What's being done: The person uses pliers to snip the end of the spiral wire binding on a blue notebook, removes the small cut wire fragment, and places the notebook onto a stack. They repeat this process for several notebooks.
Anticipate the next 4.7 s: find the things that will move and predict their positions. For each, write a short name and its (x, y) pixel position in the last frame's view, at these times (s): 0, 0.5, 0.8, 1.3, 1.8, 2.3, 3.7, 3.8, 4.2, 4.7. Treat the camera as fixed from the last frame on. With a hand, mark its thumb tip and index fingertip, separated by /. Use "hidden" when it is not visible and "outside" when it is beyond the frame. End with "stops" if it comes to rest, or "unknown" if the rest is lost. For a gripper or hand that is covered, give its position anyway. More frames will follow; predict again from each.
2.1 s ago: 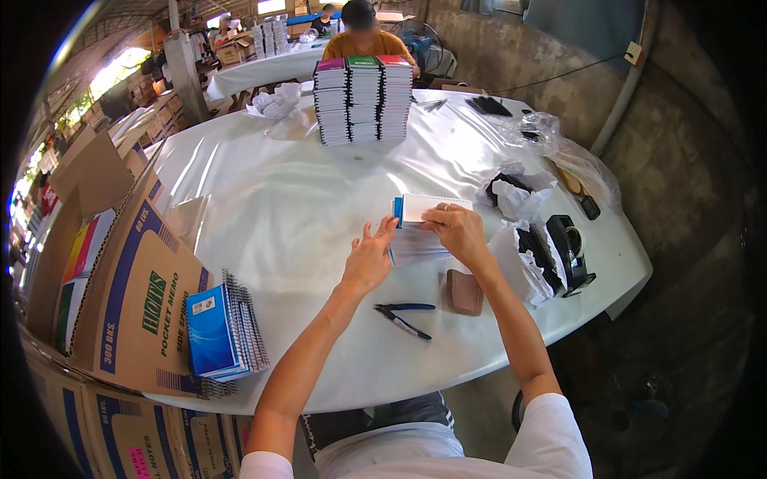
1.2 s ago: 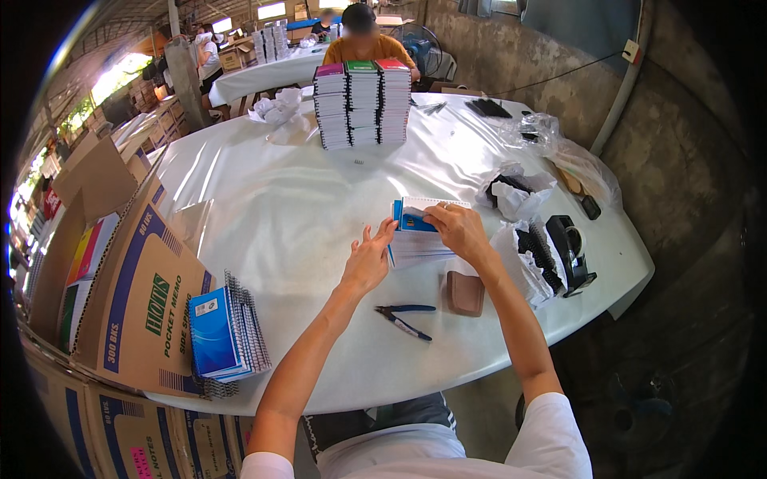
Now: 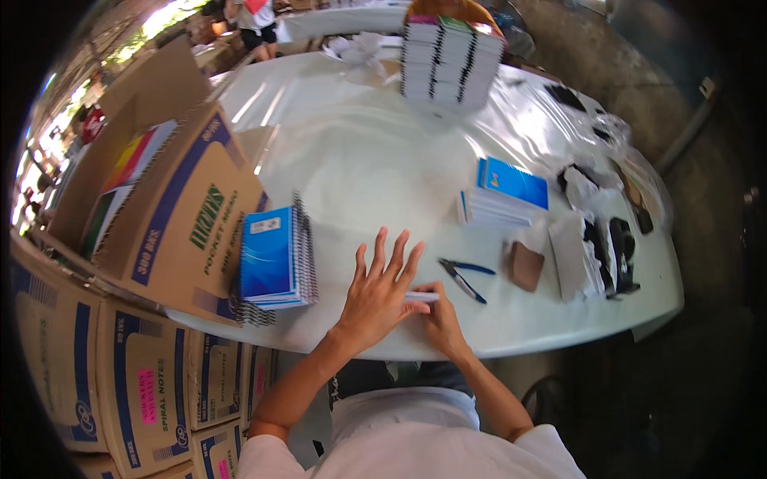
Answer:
blue pocket notebook: (410, 297) (407, 295) (404, 291) (405, 287) (402, 285) (395, 269) (396, 304) (394, 303) (401, 293) (401, 290)
blue cover sheet with white back: hidden hidden hidden (423, 282) (483, 257) (498, 248) (423, 226) stops
left hand: (422, 298)/(419, 241) (421, 299)/(432, 264) (414, 297)/(428, 265) (407, 294)/(428, 259) (399, 290)/(426, 260) (400, 282)/(435, 265) (388, 314)/(428, 287) (389, 309)/(426, 283) (416, 293)/(424, 261) (416, 295)/(425, 267)
right hand: (420, 309)/(417, 291) (586, 230)/(592, 231) (586, 225)/(592, 223) (424, 290)/(438, 285) (507, 268)/(507, 267) (519, 269)/(520, 266) (567, 215)/(565, 198) (603, 214)/(607, 210) (602, 219)/(605, 220) (597, 223)/(594, 217)

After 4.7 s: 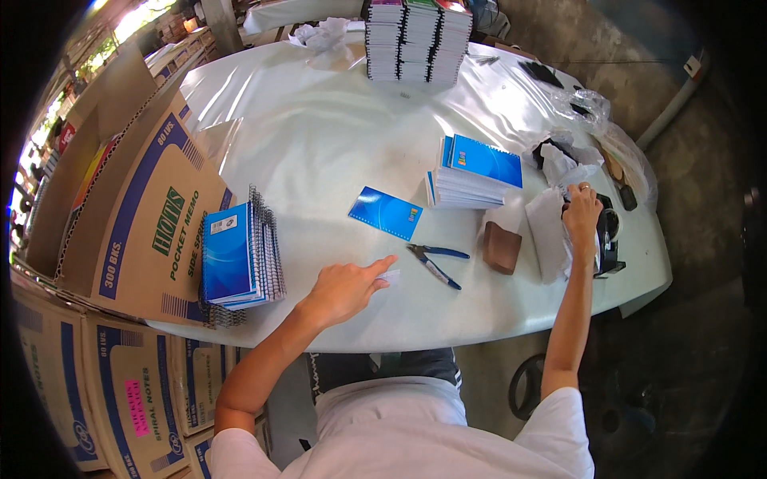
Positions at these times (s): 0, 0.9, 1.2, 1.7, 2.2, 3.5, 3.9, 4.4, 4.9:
brown rubbing pad: (501, 247) (501, 247) (501, 247) (501, 247) (501, 247) (501, 247) (498, 245) (416, 272) (397, 261)
blue pocket notebook: (368, 280) (346, 245) (378, 271) (378, 283) (385, 280) (377, 274) (380, 298) (374, 288) (372, 277)
blue cover sheet with white back: (385, 212) (375, 238) (381, 271) (380, 285) (400, 284) (376, 276) (379, 283) (383, 290) (380, 280)
black spiral wire coil: hidden hidden hidden hidden hidden (423, 271) (453, 311) (428, 287) (426, 284)
left hand: (383, 284)/(391, 255) (318, 230)/(328, 217) (375, 283)/(384, 223) (384, 288)/(338, 227) (403, 289)/(410, 258) (407, 279)/(419, 246) (410, 319)/(430, 284) (392, 297)/(393, 233) (388, 288)/(386, 217)
right hand: (575, 198)/(571, 192) (374, 245)/(396, 230) (396, 260)/(413, 233) (395, 296)/(398, 277) (565, 211)/(569, 209) (425, 277)/(423, 264) (492, 269)/(486, 233) (429, 273)/(412, 270) (416, 263)/(401, 261)

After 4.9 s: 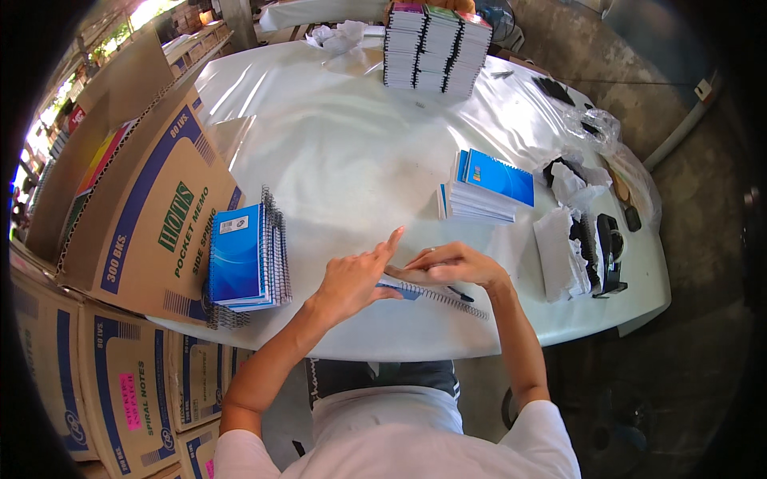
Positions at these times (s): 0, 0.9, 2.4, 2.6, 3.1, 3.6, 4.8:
blue-handled cutting pliers: (460, 295) (460, 295) (393, 290) (391, 292) (430, 280) (462, 276) (462, 276)
brown rubbing pad: (415, 274) (408, 255) (513, 263) stops
blue pocket notebook: (383, 286) (389, 278) (381, 244) (383, 243) (238, 229) (234, 245) (234, 245)
blue cover sheet with white back: (391, 290) (389, 280) (380, 242) (382, 242) hidden hidden hidden
blue pocket notebook: (500, 177) (500, 177) (500, 177) (500, 177) (500, 177) (502, 178) (376, 294)
black spiral wire coil: (436, 297) (407, 275) (390, 243) (389, 242) (265, 225) (260, 236) (260, 236)
left hand: (397, 298)/(400, 227) (381, 277)/(356, 217) (377, 272)/(366, 236) (378, 272)/(369, 236) (276, 277)/(244, 227) (321, 310)/(330, 277) (404, 301)/(418, 269)
right hand: (428, 276)/(411, 272) (417, 259)/(404, 256) (392, 307)/(388, 282) (391, 305)/(387, 281) (444, 281)/(442, 265) (493, 197)/(491, 178) (572, 219)/(578, 209)

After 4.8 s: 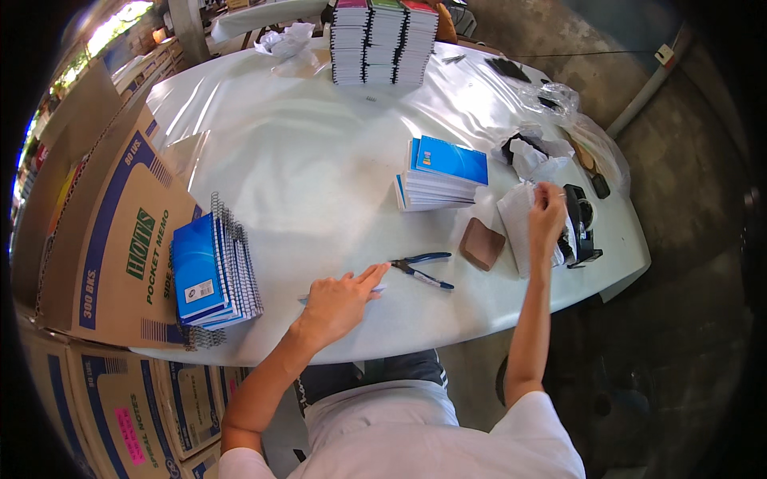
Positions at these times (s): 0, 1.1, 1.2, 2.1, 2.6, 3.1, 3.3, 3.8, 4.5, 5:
blue-handled cutting pliers: (418, 267) (418, 267) (418, 267) (418, 267) (418, 267) (418, 267) (418, 267) (418, 267) (418, 267) (373, 289)
brown rubbing pad: (482, 243) (482, 243) (482, 243) (388, 275) (394, 272) (363, 281) (353, 282) (341, 269) (424, 240) (474, 241)
blue pocket notebook: (345, 295) (347, 288) (346, 289) (344, 298) (343, 297) (337, 298) (339, 294) (338, 292) (330, 276) (328, 254)
black spiral wire coil: hidden (396, 282) (395, 283) (406, 302) (404, 293) (396, 301) (385, 297) (362, 292) (341, 258) (344, 255)
left hand: (374, 297)/(384, 264) (379, 293)/(381, 255) (379, 293)/(381, 255) (368, 313)/(365, 243) (362, 306)/(360, 243) (352, 305)/(346, 241) (345, 306)/(336, 240) (338, 297)/(296, 233) (316, 275)/(318, 252) (335, 283)/(319, 246)
right hand: (536, 194)/(541, 183) (403, 284)/(396, 280) (403, 285)/(398, 281) (402, 296)/(374, 277) (407, 279)/(376, 271) (383, 285)/(363, 274) (376, 284)/(354, 273) (362, 276)/(341, 267) (421, 259)/(419, 236) (384, 305)/(380, 278)

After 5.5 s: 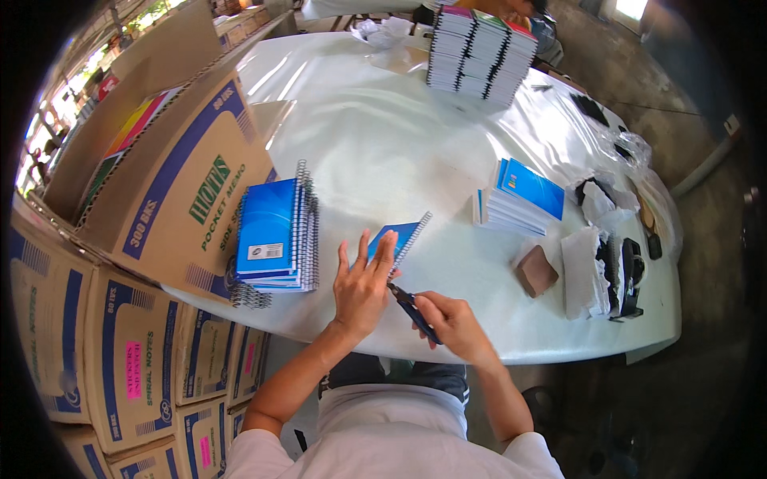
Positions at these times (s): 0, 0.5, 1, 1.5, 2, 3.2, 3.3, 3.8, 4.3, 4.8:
blue-handled cutting pliers: (413, 313) (473, 276) stops
brown rubbing pad: (536, 271) (536, 271) (536, 271) (536, 271) (536, 271) (536, 271) (536, 271) (536, 271) (536, 271) (503, 269)
blue pocket notebook: (394, 243) (302, 236) (270, 218) (261, 218) stops
blue pocket notebook: (532, 189) (532, 189) (532, 189) (535, 191) (410, 286) (407, 288) (407, 287) (404, 285) (403, 287) (405, 295)
black spiral wire coil: (410, 244) (326, 233) (309, 210) (298, 213) stops
black spiral wire coil: hidden hidden hidden hidden hidden hidden hidden (460, 285) (473, 295) (460, 318)
left hand: (391, 271)/(391, 232) (275, 261)/(280, 192) (260, 228)/(256, 192) (339, 283)/(347, 231) (393, 288)/(401, 246) (428, 297)/(436, 262) (429, 296)/(437, 260) (429, 294)/(439, 259) (434, 300)/(445, 266) (428, 313)/(451, 261)
right hand: (413, 312)/(407, 298) (412, 274)/(418, 223) (374, 239)/(346, 216) (539, 220)/(536, 197) (438, 298)/(454, 266) (552, 261)/(548, 249) (496, 283)/(492, 271) (464, 290)/(462, 282) (457, 302)/(452, 289) (499, 296)/(489, 272)

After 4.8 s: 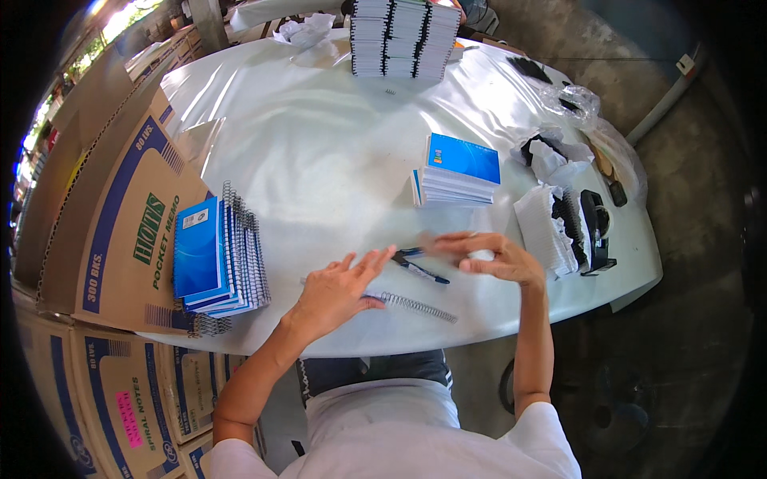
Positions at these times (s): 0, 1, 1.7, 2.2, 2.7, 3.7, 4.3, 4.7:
blue-handled cutting pliers: (417, 263) (417, 263) (417, 263) (417, 263) (356, 286) (430, 268) stops
brown rubbing pad: (448, 247) (357, 261) (334, 257) (474, 227) (479, 243) stops
blue pocket notebook: (350, 295) (349, 282) (352, 281) (334, 247) (334, 241) (197, 251) stops
black spiral wire coil: (415, 305) (389, 283) (367, 275) (347, 247) (349, 242) (230, 234) stops
left hand: (382, 306)/(392, 249) (352, 289)/(339, 217) (344, 282)/(306, 221) (333, 272)/(325, 236) (336, 267)/(328, 229) (266, 295)/(235, 230) (387, 293)/(391, 251) (383, 290)/(389, 250)
right hand: (451, 275)/(437, 252) (388, 257)/(369, 256) (350, 260)/(346, 258) (457, 255)/(460, 232) (366, 304)/(352, 283) (452, 195)/(451, 174) (465, 174)/(465, 156) (461, 183)/(460, 168)

